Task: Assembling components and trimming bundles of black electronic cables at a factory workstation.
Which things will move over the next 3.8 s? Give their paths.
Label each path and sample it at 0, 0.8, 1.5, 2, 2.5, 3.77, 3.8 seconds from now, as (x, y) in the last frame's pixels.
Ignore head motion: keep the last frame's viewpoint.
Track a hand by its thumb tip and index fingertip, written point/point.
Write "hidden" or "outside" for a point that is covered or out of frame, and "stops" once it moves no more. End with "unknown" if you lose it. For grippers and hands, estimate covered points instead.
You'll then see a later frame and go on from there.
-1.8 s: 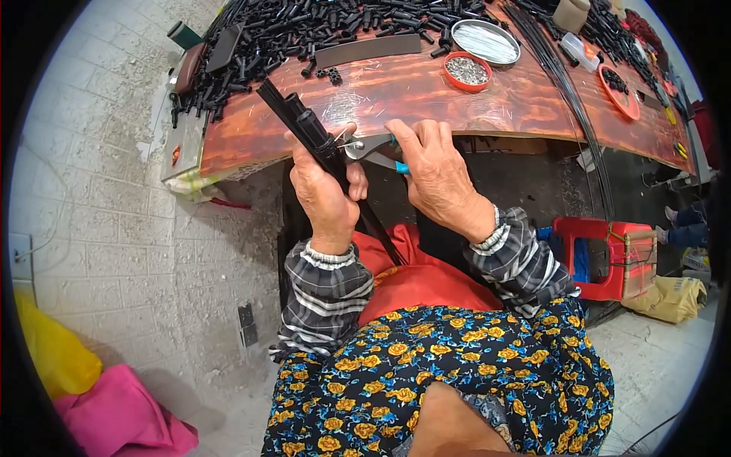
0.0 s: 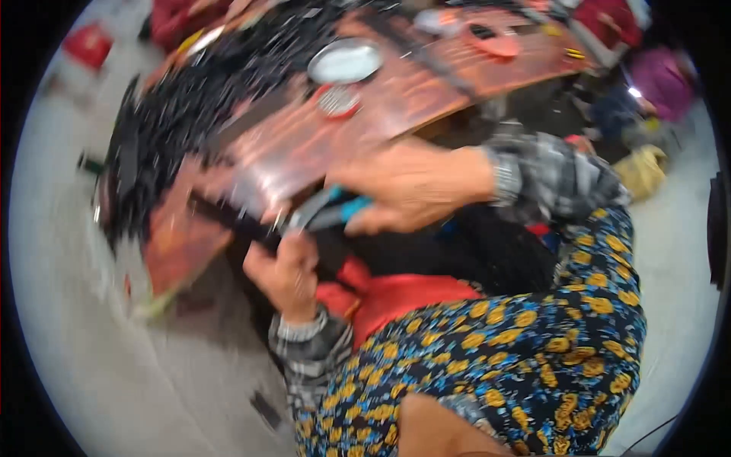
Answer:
teal-handled pliers: (323, 210) (314, 231) (310, 214) (304, 225) (281, 221) (316, 217) (325, 227)
bundle of thin black rods: (272, 238) (264, 252) (267, 252) (258, 253) (251, 263) (264, 256) (267, 255)
left hand: (298, 233)/(286, 224) (211, 249)/(284, 217) (215, 244)/(289, 210) (201, 264)/(247, 203) (196, 269)/(246, 215) (280, 248)/(264, 215) (280, 249)/(265, 215)
right hand: (364, 229)/(358, 204) (348, 228)/(342, 218) (357, 190)/(346, 180) (331, 233)/(330, 222) (326, 204)/(278, 176) (361, 206)/(340, 201) (375, 230)/(363, 231)

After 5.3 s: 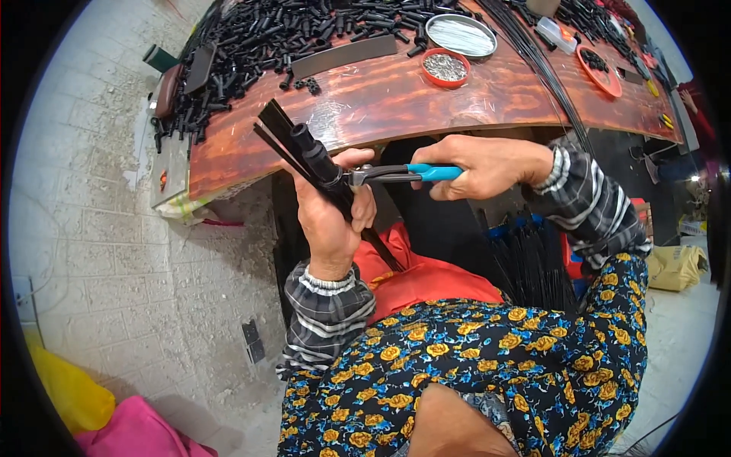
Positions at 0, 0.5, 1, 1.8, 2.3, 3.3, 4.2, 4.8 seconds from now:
teal-handled pliers: (400, 174) (382, 155) (384, 151) (430, 33) (417, 44) (436, 25) (442, 26) (421, 80)
bundle of thin black rods: (338, 191) (329, 180) (332, 179) (328, 173) (340, 154) (338, 155) (341, 163) (345, 170)
left hand: (286, 167)/(368, 152) (272, 158)/(355, 140) (279, 159)/(354, 136) (278, 149)/(344, 131) (295, 131)/(357, 123) (296, 134)/(357, 124) (294, 135)/(355, 123) (370, 150)/(355, 125)
right hand: (445, 205)/(430, 188) (429, 170)/(402, 125) (422, 147)/(422, 129) (451, 64)/(454, 57) (449, 63)/(445, 58) (448, 61)/(445, 52) (443, 62)/(440, 56) (388, 140)/(383, 123)

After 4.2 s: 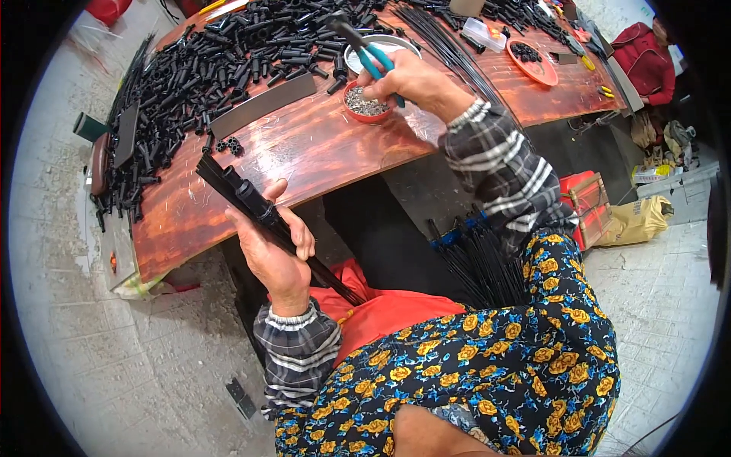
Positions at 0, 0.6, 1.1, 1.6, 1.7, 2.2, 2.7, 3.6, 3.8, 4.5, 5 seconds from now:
teal-handled pliers: (365, 53) (343, 129) (306, 132) (322, 128) (326, 130) (334, 139) (345, 155) (283, 151) (318, 179) (308, 204) (308, 209)
bundle of thin black rods: (278, 231) (283, 241) (273, 246) (281, 252) (281, 251) (281, 255) (284, 258) (278, 265) (264, 268) (271, 264) (266, 261)
left hand: (224, 213)/(285, 181) (303, 219)/(284, 188) (290, 233)/(282, 194) (221, 246)/(276, 196) (223, 246)/(277, 196) (225, 243)/(275, 196) (221, 245)/(275, 199) (210, 257)/(274, 195) (200, 262)/(268, 201) (202, 254)/(279, 203) (203, 250)/(281, 210)
right hand: (369, 93)/(366, 85) (318, 210)/(311, 189) (304, 226)/(300, 214) (284, 220)/(280, 209) (284, 220)/(283, 208) (286, 228)/(282, 218) (285, 227)/(287, 217) (278, 241)/(289, 234) (329, 225)/(341, 215) (355, 193)/(327, 169) (348, 200)/(359, 190)

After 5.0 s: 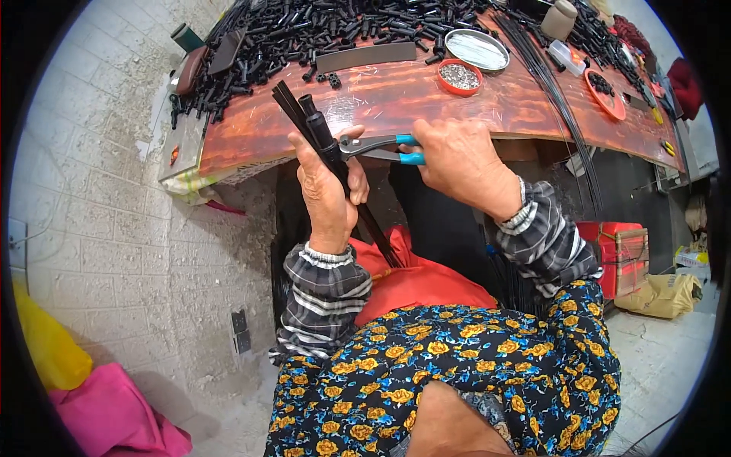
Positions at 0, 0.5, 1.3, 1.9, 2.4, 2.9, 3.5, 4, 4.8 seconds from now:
teal-handled pliers: (384, 147) (389, 140) (413, 97) stops
bundle of thin black rods: (337, 169) (338, 168) (275, 155) (227, 197) (162, 231) (445, 118) (359, 172) (375, 150) (375, 135)
left hand: (287, 139)/(364, 134) (288, 136)/(365, 129) (295, 139)/(291, 127) (159, 139)/(173, 120) (102, 221)/(103, 194) (365, 207)/(380, 213) (343, 105)/(332, 80) (353, 91)/(361, 78) (337, 56)/(356, 59)
right hand: (422, 147)/(433, 141) (428, 146)/(440, 130) (392, 203)/(404, 199) (394, 267)/(384, 261) (377, 263)/(364, 233) (387, 192)/(388, 187) (382, 178)/(381, 174) (346, 79)/(351, 82) (373, 55)/(355, 50)

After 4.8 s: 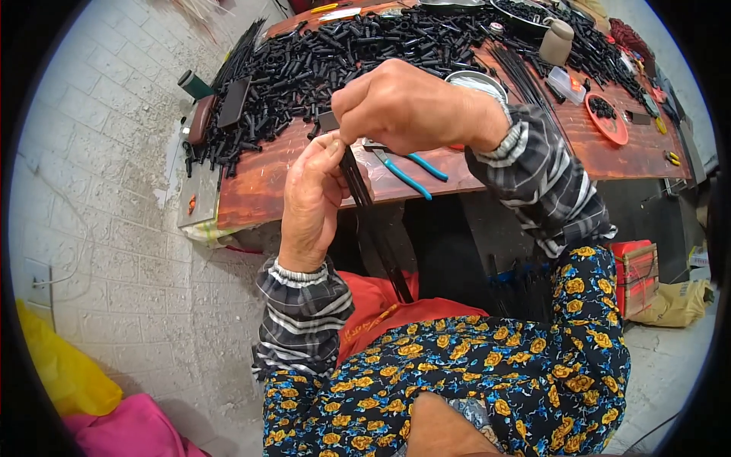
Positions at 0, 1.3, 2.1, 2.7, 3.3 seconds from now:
bundle of thin black rods: (370, 217) (355, 226) (357, 217) (362, 202) (374, 193)
left hand: (330, 143)/(349, 138) (291, 149)/(305, 153) (299, 156)/(301, 151) (296, 167)/(297, 158) (324, 145)/(322, 133)
right hand: (364, 136)/(346, 136) (316, 178)/(316, 166) (322, 172)/(339, 174) (347, 142)/(340, 140) (363, 132)/(356, 131)

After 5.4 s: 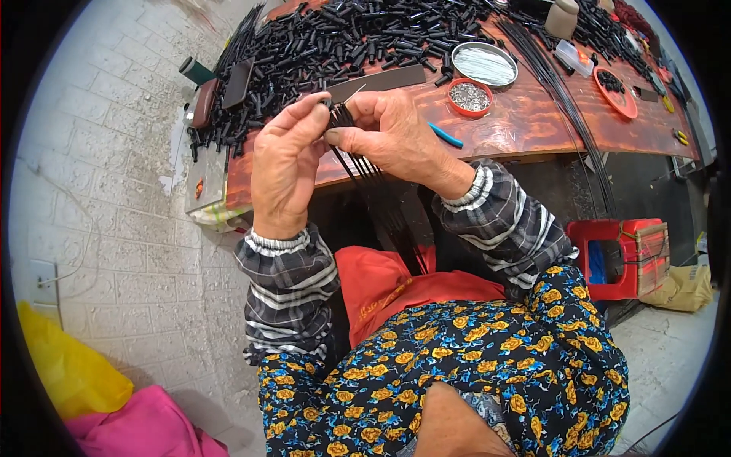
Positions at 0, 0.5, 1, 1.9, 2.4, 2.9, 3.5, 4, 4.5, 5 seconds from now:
bundle of thin black rods: (380, 192) (374, 190) (376, 196) (364, 208) (384, 194) (388, 197) (397, 197) (353, 160) (383, 214) (386, 214)
small black plastic cap: (324, 105) (321, 108) (321, 116) (307, 141) (350, 101) (359, 101) (370, 108) (275, 69) (353, 166) (350, 154)
left hand: (315, 111)/(321, 97) (315, 114)/(323, 97) (313, 123)/(326, 101) (292, 155)/(319, 121) (326, 129)/(328, 117) (348, 118)/(352, 114) (368, 119)/(375, 95) (321, 92)/(300, 59) (316, 175)/(375, 182) (329, 161)/(367, 168)
right hand: (331, 137)/(346, 138) (331, 134)/(338, 141) (332, 138)/(355, 149) (323, 167)/(343, 172) (357, 127)/(352, 131) (366, 126)/(368, 133) (377, 141)/(368, 153) (352, 190)/(352, 176) (394, 229)/(379, 217) (369, 151)/(372, 145)

